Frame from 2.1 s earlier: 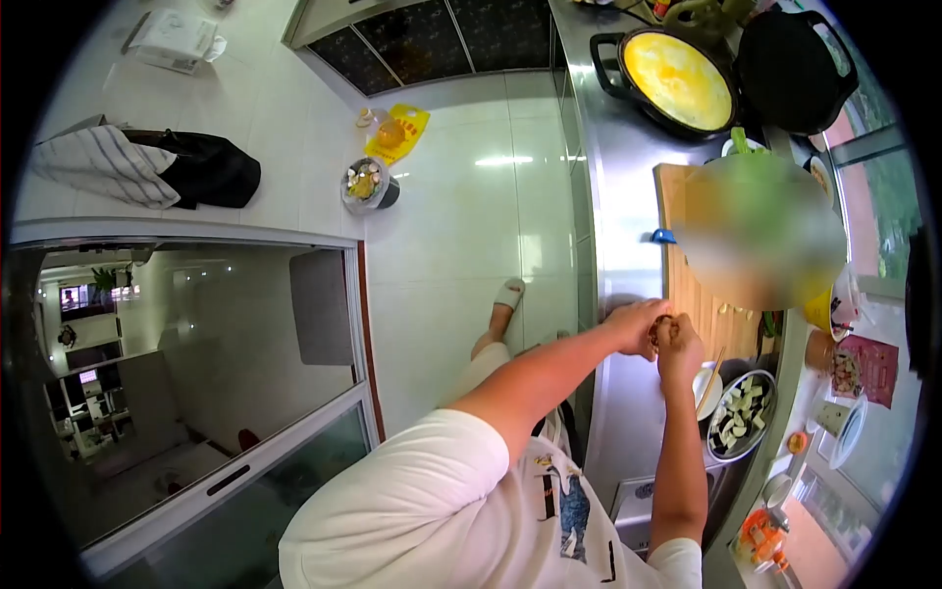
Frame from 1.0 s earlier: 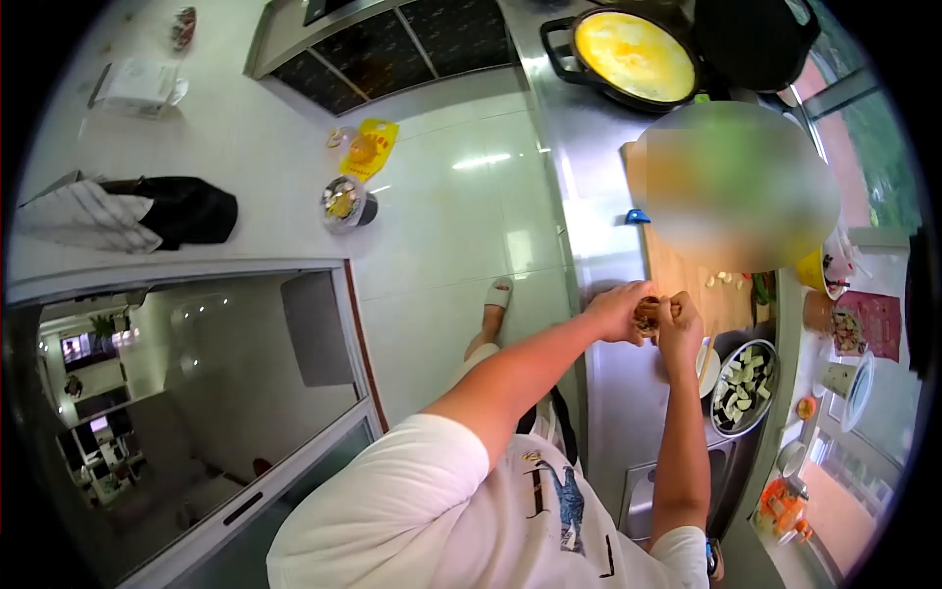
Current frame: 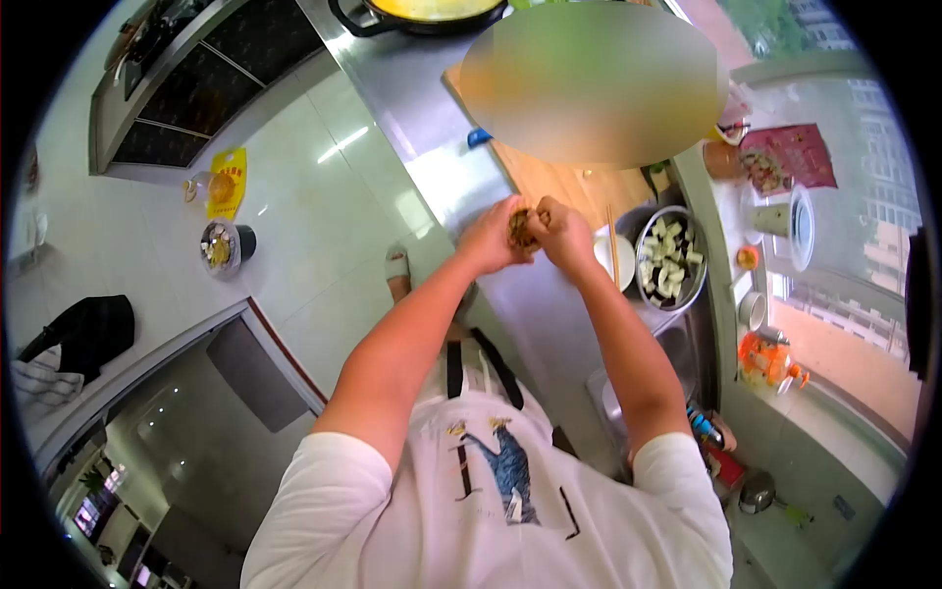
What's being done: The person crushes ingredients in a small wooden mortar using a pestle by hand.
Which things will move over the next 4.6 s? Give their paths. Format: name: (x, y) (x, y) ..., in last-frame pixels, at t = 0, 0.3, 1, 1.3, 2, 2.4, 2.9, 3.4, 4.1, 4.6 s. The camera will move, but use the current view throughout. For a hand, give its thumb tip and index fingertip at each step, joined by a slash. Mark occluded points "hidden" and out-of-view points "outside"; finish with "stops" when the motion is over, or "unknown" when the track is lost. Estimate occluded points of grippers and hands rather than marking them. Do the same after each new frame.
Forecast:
right hand: (531, 215)/(541, 218) (529, 202)/(540, 208) (529, 211)/(540, 216) (532, 219)/(542, 223) (547, 199)/(556, 212) (537, 210)/(546, 219) (537, 217)/(546, 225) (536, 219)/(541, 227) (534, 218)/(542, 225) (544, 210)/(550, 221)

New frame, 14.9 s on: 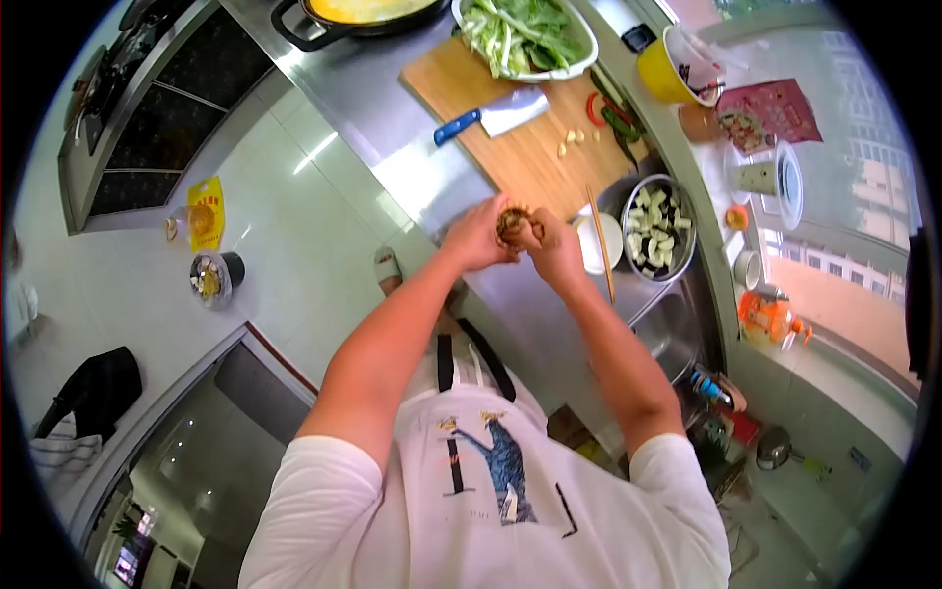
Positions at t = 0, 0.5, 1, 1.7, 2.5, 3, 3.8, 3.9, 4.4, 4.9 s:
right hand: (522, 224)/(532, 229) (522, 219)/(530, 228) (531, 223)/(538, 229) (521, 242)/(530, 236) (516, 225)/(528, 229) (512, 218)/(521, 222) (522, 210)/(535, 210) (513, 219)/(523, 218) stops

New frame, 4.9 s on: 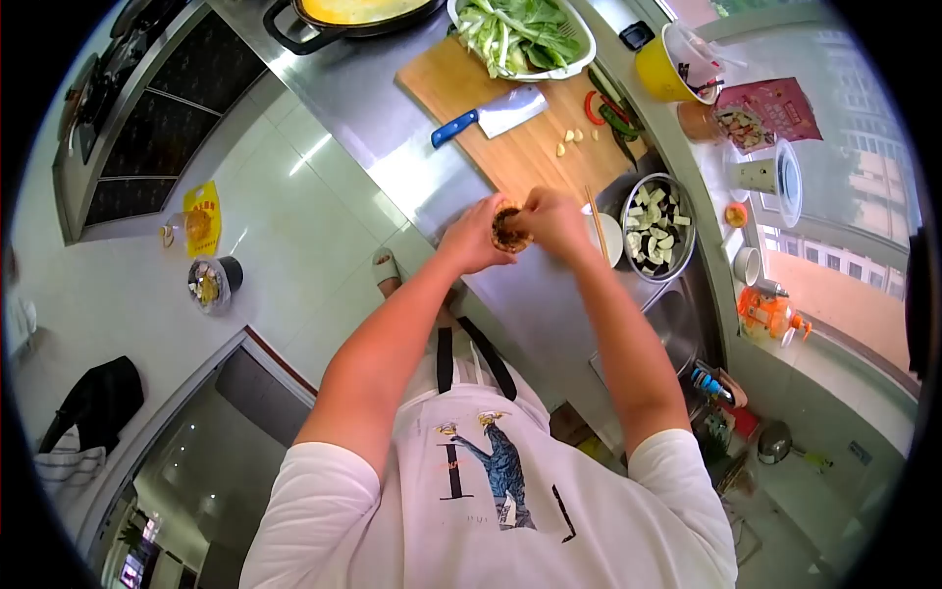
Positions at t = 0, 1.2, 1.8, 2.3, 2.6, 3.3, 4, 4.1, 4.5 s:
right hand: (518, 219)/(525, 216) (519, 229)/(530, 229) (508, 225)/(522, 227) (510, 227)/(520, 227) (525, 219)/(532, 220) (520, 219)/(524, 219) (518, 237)/(527, 237) stops

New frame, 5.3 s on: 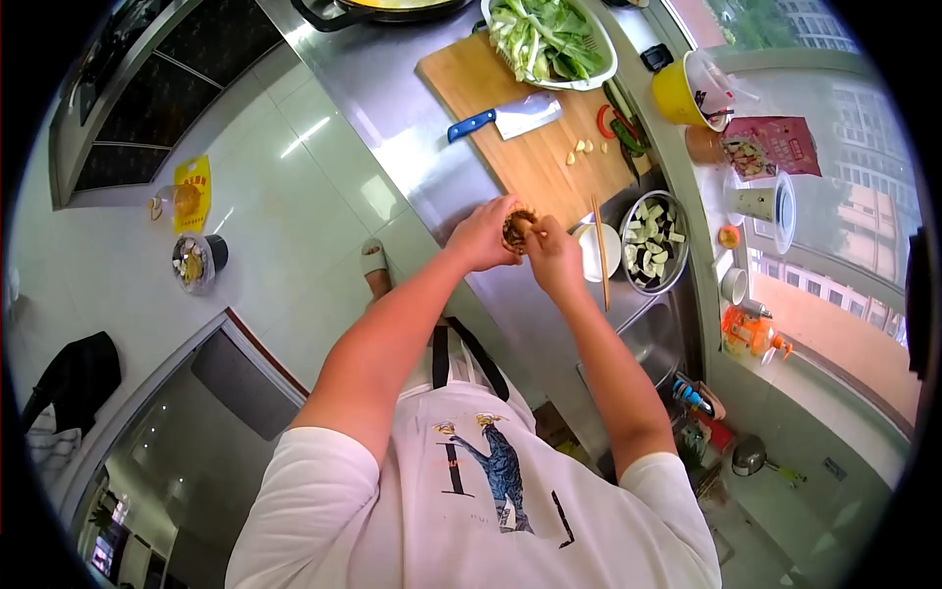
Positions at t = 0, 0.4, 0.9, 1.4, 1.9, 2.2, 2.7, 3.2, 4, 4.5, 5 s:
right hand: (529, 231)/(537, 231) (522, 223)/(530, 224) (527, 221)/(540, 225) (521, 232)/(533, 236) (525, 221)/(533, 225) (529, 218)/(536, 221) (525, 223)/(534, 229) (517, 218)/(526, 223) (517, 235)/(518, 218) (523, 226)/(532, 220) (529, 219)/(531, 219)

